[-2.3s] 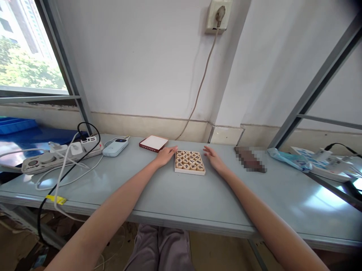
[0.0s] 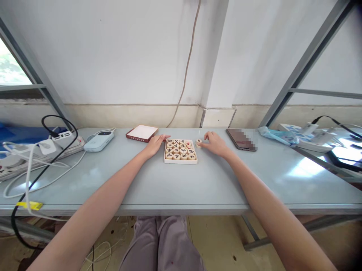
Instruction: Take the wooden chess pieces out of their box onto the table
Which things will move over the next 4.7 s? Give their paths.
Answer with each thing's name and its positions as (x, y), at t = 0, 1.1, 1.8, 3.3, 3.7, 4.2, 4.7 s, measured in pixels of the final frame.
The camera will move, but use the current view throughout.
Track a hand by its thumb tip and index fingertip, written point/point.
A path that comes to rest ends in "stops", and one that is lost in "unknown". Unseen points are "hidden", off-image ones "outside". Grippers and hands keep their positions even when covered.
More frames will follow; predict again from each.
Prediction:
round wooden chess piece: (192, 157) (192, 157) (200, 152) hidden hidden hidden hidden
round wooden chess piece: hidden hidden hidden hidden hidden (185, 140) (192, 137)
right hand: (198, 143)/(204, 141) (198, 143)/(200, 141) (199, 154)/(200, 152) (205, 141)/(203, 138) (211, 141)/(204, 138) (186, 143)/(179, 142) (192, 138)/(193, 136)

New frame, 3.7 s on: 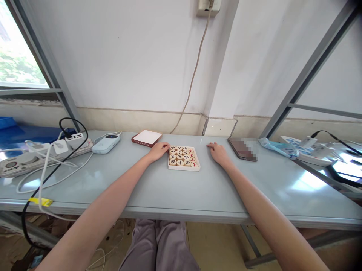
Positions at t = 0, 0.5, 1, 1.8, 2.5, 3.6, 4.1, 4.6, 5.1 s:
round wooden chess piece: hidden (188, 147) (195, 144) hidden hidden hidden hidden hidden hidden
round wooden chess piece: hidden hidden hidden hidden hidden hidden (186, 158) (210, 150) (212, 150)
right hand: (213, 149)/(206, 145) (189, 150)/(182, 148) (195, 145)/(196, 143) (189, 155)/(185, 153) (211, 146)/(203, 146) (199, 154)/(191, 151) (189, 160)/(188, 157) (210, 154)/(207, 154) (212, 154)/(209, 153)

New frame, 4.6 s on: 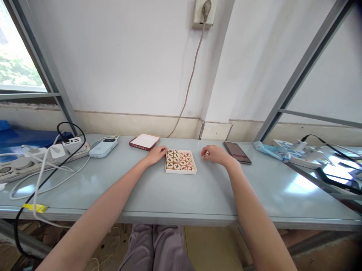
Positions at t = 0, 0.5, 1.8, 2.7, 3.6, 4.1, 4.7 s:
round wooden chess piece: hidden hidden hidden (186, 158) (194, 149) (204, 149) hidden
right hand: (206, 158)/(203, 157) (209, 158)/(205, 156) (198, 148)/(197, 145) (187, 158)/(183, 157) (194, 151)/(195, 150) (206, 150)/(201, 149) (183, 170)/(177, 164)

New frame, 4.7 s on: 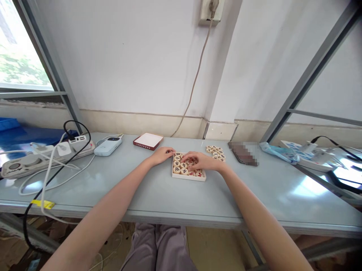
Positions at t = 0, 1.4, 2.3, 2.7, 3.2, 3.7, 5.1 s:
white chess box tray: (188, 167) (188, 167) (188, 166) (188, 166) (190, 168) (190, 175) (191, 173)
round wooden chess piece: (184, 172) (185, 172) (201, 151) (206, 155) hidden hidden hidden
round wooden chess piece: hidden hidden (178, 156) (178, 156) (178, 156) (180, 161) (201, 148)
right hand: (188, 171)/(181, 164) (190, 179)/(182, 171) (200, 152)/(201, 150) (206, 159)/(203, 153) (192, 154)/(187, 149) (183, 164)/(178, 160) (199, 150)/(198, 149)

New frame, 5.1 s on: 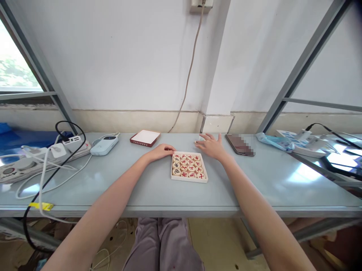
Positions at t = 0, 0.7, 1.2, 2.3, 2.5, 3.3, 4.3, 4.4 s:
round wooden chess piece: hidden (180, 154) (188, 145) hidden hidden hidden hidden hidden
round wooden chess piece: hidden hidden (176, 164) (176, 164) (180, 156) (201, 145) hidden hidden
round wooden chess piece: (176, 171) (176, 171) (176, 171) (176, 171) (176, 171) (176, 171) (182, 150) (193, 144)
right hand: (197, 144)/(195, 143) (184, 155)/(178, 150) (188, 146)/(188, 143) (178, 171)/(170, 166) (181, 158)/(177, 153) (200, 145)/(196, 146) (183, 153)/(183, 149) (192, 145)/(194, 143)

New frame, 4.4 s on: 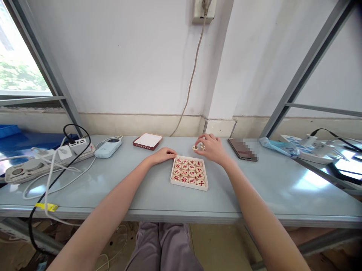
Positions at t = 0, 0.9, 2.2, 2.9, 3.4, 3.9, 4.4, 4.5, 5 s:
white chess box tray: (189, 172) (188, 170) (182, 166) stops
round wooden chess piece: (200, 163) (195, 159) (197, 149) (200, 150) hidden hidden hidden hidden hidden
round wooden chess piece: hidden hidden hidden (192, 164) (191, 163) (190, 158) (200, 147) (201, 148) hidden
left hand: (177, 156)/(179, 158) (173, 156)/(175, 158) (169, 153)/(169, 155) stops
right hand: (194, 149)/(196, 147) (193, 156)/(193, 157) (197, 148)/(198, 149) (200, 149)/(199, 149) (190, 164)/(189, 162) (190, 159)/(190, 156) (199, 145)/(200, 147) (200, 146)/(199, 148) (199, 145)/(196, 142)

